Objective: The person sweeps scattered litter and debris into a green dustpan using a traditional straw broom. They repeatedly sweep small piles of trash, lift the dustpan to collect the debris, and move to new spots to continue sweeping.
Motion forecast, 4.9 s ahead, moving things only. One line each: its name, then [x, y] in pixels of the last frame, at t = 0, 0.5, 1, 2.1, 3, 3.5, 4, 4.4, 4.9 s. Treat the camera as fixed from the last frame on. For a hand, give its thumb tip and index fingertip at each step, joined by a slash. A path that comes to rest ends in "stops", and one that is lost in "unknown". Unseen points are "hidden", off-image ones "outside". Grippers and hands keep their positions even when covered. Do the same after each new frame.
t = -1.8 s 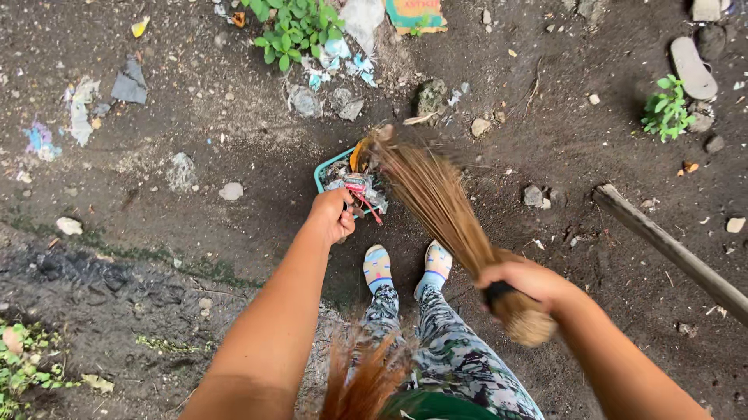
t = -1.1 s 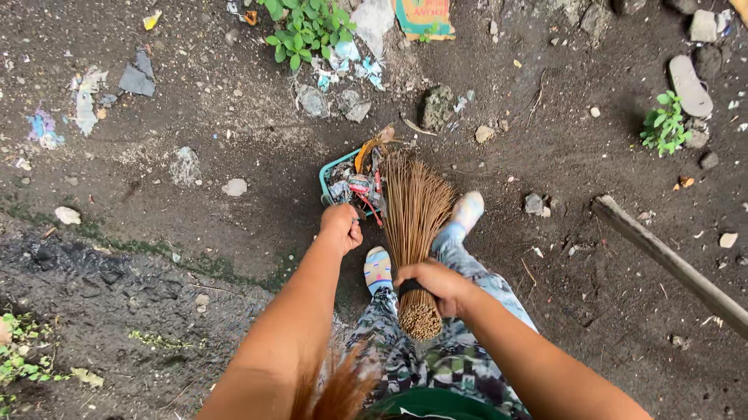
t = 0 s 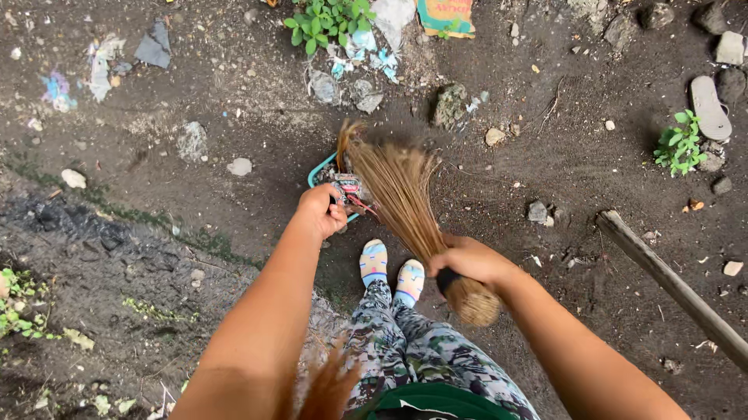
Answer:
straw stick broom: [416, 226] [447, 231] [517, 278] [373, 226] [312, 207] [289, 177] [389, 162] [327, 182] [312, 158]
green long-handled dustpan: [334, 187] [340, 191] [328, 183] [304, 170] [281, 165] [272, 165] [248, 173] [236, 178] [230, 186]
pile of wrappers, leaves and litter: [346, 189] [355, 193] [335, 182] [303, 166] [288, 161] [232, 153] [252, 167] [223, 171] [226, 178]
left hand: [338, 194]/[334, 196] [341, 208]/[336, 207] [311, 194]/[304, 195] [287, 178]/[281, 178] [273, 182]/[264, 179] [247, 174]/[242, 175] [214, 180]/[209, 185] [211, 185]/[206, 192] [227, 203]/[227, 211]
right hand: [438, 269]/[436, 248] [460, 266]/[456, 246] [523, 317]/[518, 324] [370, 268]/[395, 243] [301, 204]/[296, 209] [300, 173]/[299, 185] [374, 194]/[384, 198] [362, 204]/[382, 189] [313, 195]/[329, 164]

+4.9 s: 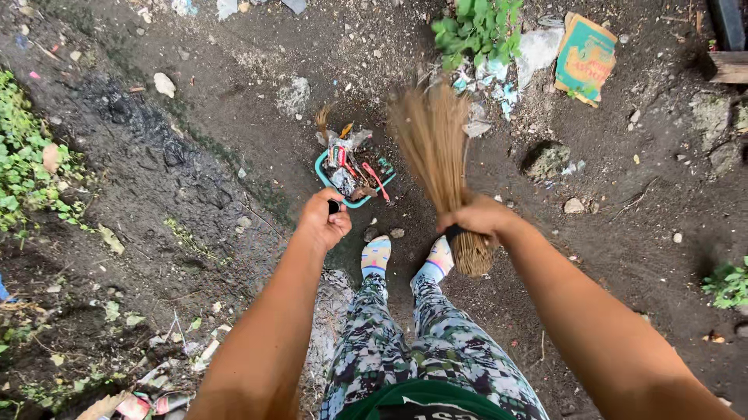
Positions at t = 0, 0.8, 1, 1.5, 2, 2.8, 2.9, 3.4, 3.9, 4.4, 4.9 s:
straw stick broom: [446, 187] [444, 195] [496, 186] [436, 136] [445, 150] [496, 127] [492, 111] outside outside outside outside
green long-handled dustpan: [351, 177] [344, 181] [350, 182] [335, 201] [336, 198] [323, 169] [320, 153] [335, 41] outside outside outside
pile of wrappers, leaves and litter: [351, 168] [344, 175] [350, 174] [333, 192] [330, 186] [322, 160] [320, 145] [336, 31] outside outside outside
left hand: [342, 193]/[337, 199] [347, 193]/[341, 197] [346, 206]/[339, 208] [339, 216]/[334, 221] [329, 204]/[325, 208] [332, 199]/[327, 204] [330, 187]/[326, 190] [339, 86]/[332, 94] outside outside outside
right hand: [440, 226]/[453, 195] [478, 245]/[468, 191] [541, 242]/[540, 183] [445, 166]/[457, 152] [490, 195]/[478, 139] [532, 157]/[540, 134] [529, 136]/[534, 126] outside/[521, 5] outside outside outside

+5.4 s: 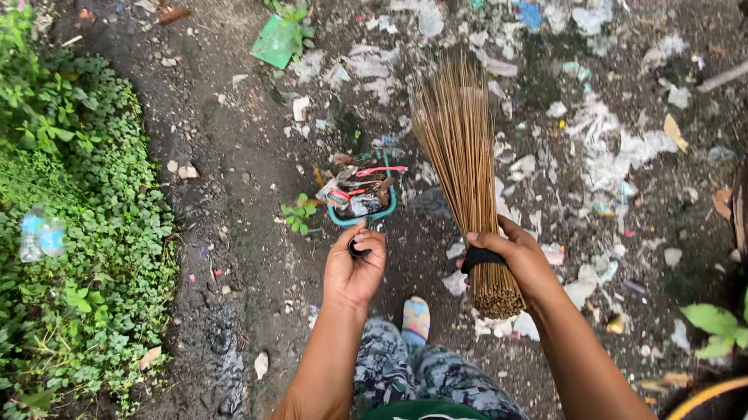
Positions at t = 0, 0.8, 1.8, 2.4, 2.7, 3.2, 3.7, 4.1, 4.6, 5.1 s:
straw stick broom: [470, 192] outside outside outside outside outside outside outside outside outside
green long-handled dustpan: [361, 195] [322, 17] outside outside outside outside outside outside outside outside
pile of wrappers, leaves and litter: [360, 188] [315, 36] outside outside outside outside outside outside outside outside
left hand: [357, 223]/[355, 230] [317, 22]/[315, 25] outside outside outside outside outside outside outside outside
right hand: [475, 234]/[473, 223] outside outside outside outside outside outside outside outside outside

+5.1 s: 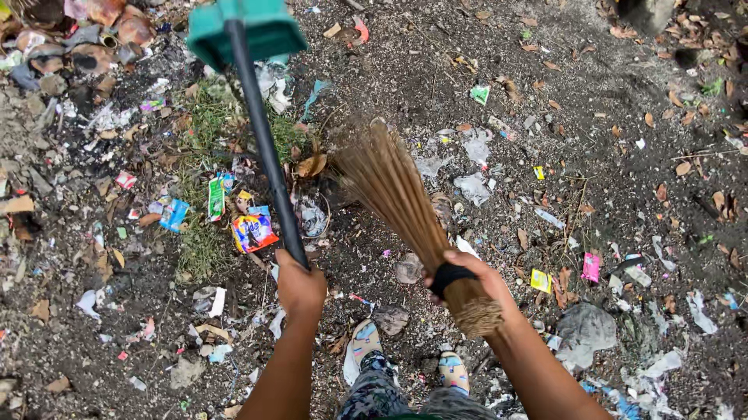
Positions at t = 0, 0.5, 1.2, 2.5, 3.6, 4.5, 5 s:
straw stick broom: [418, 228] [584, 320] outside outside outside outside outside
green long-handled dustpan: [245, 35] [470, 117] outside outside outside outside outside
left hand: [312, 270]/[296, 257] [460, 255]/[453, 255] outside outside outside outside outside
right hand: [447, 255]/[427, 247] [622, 354]/[582, 326] outside outside outside outside outside

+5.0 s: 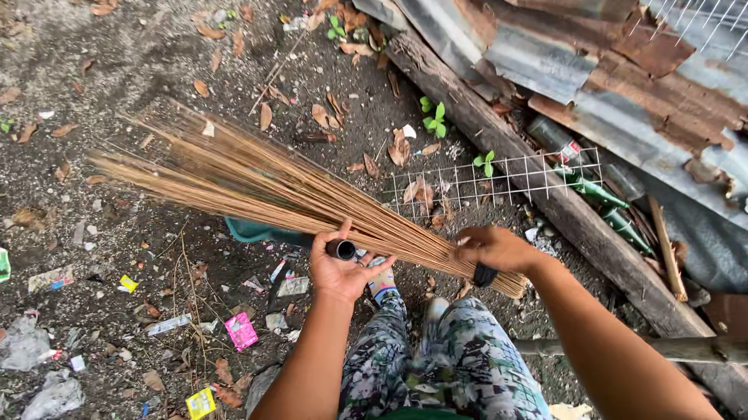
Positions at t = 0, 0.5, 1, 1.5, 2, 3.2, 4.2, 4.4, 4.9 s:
straw stick broom: [333, 212] [355, 201] [345, 198] [349, 199] [352, 186] [365, 50] [459, 120] [474, 199] [509, 357]
green long-handled dustpan: [257, 231] [314, 192] [343, 187] [357, 183] [366, 170] [330, 74] [371, 82] [395, 103] [441, 205]
white wire mesh panel: [493, 181] [493, 181] [493, 181] [499, 197] [523, 180] outside [509, 102] stops
left hand: [333, 233]/[347, 221] [381, 220]/[390, 211] [424, 229]/[428, 219] [449, 234]/[439, 211] [448, 213]/[427, 190] [440, 103]/[439, 95] [442, 115]/[459, 115] [459, 159]/[471, 157] [471, 268]/[481, 263]
right hand: [455, 254]/[453, 238] [489, 201]/[483, 204] [489, 207]/[483, 226] [492, 212]/[490, 218] [496, 190]/[494, 191] outside [508, 289]/[520, 277] [465, 335]/[483, 336] outside

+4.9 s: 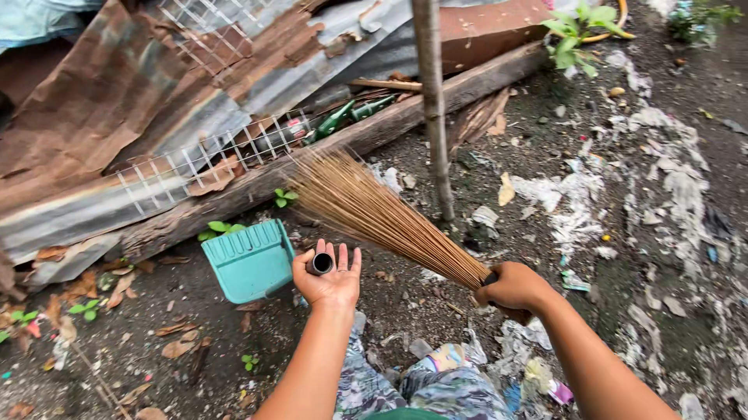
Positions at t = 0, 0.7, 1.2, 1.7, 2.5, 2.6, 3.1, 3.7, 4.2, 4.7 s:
straw stick broom: [403, 233] [723, 345] outside outside outside outside outside outside outside outside
green long-handled dustpan: [250, 261] [593, 260] [726, 183] outside outside outside outside outside outside outside
left hand: [309, 251]/[320, 236] [581, 262]/[578, 270] [715, 191]/[703, 197] outside outside outside outside outside outside outside
right hand: [482, 301]/[489, 295] outside outside outside outside outside outside outside outside outside

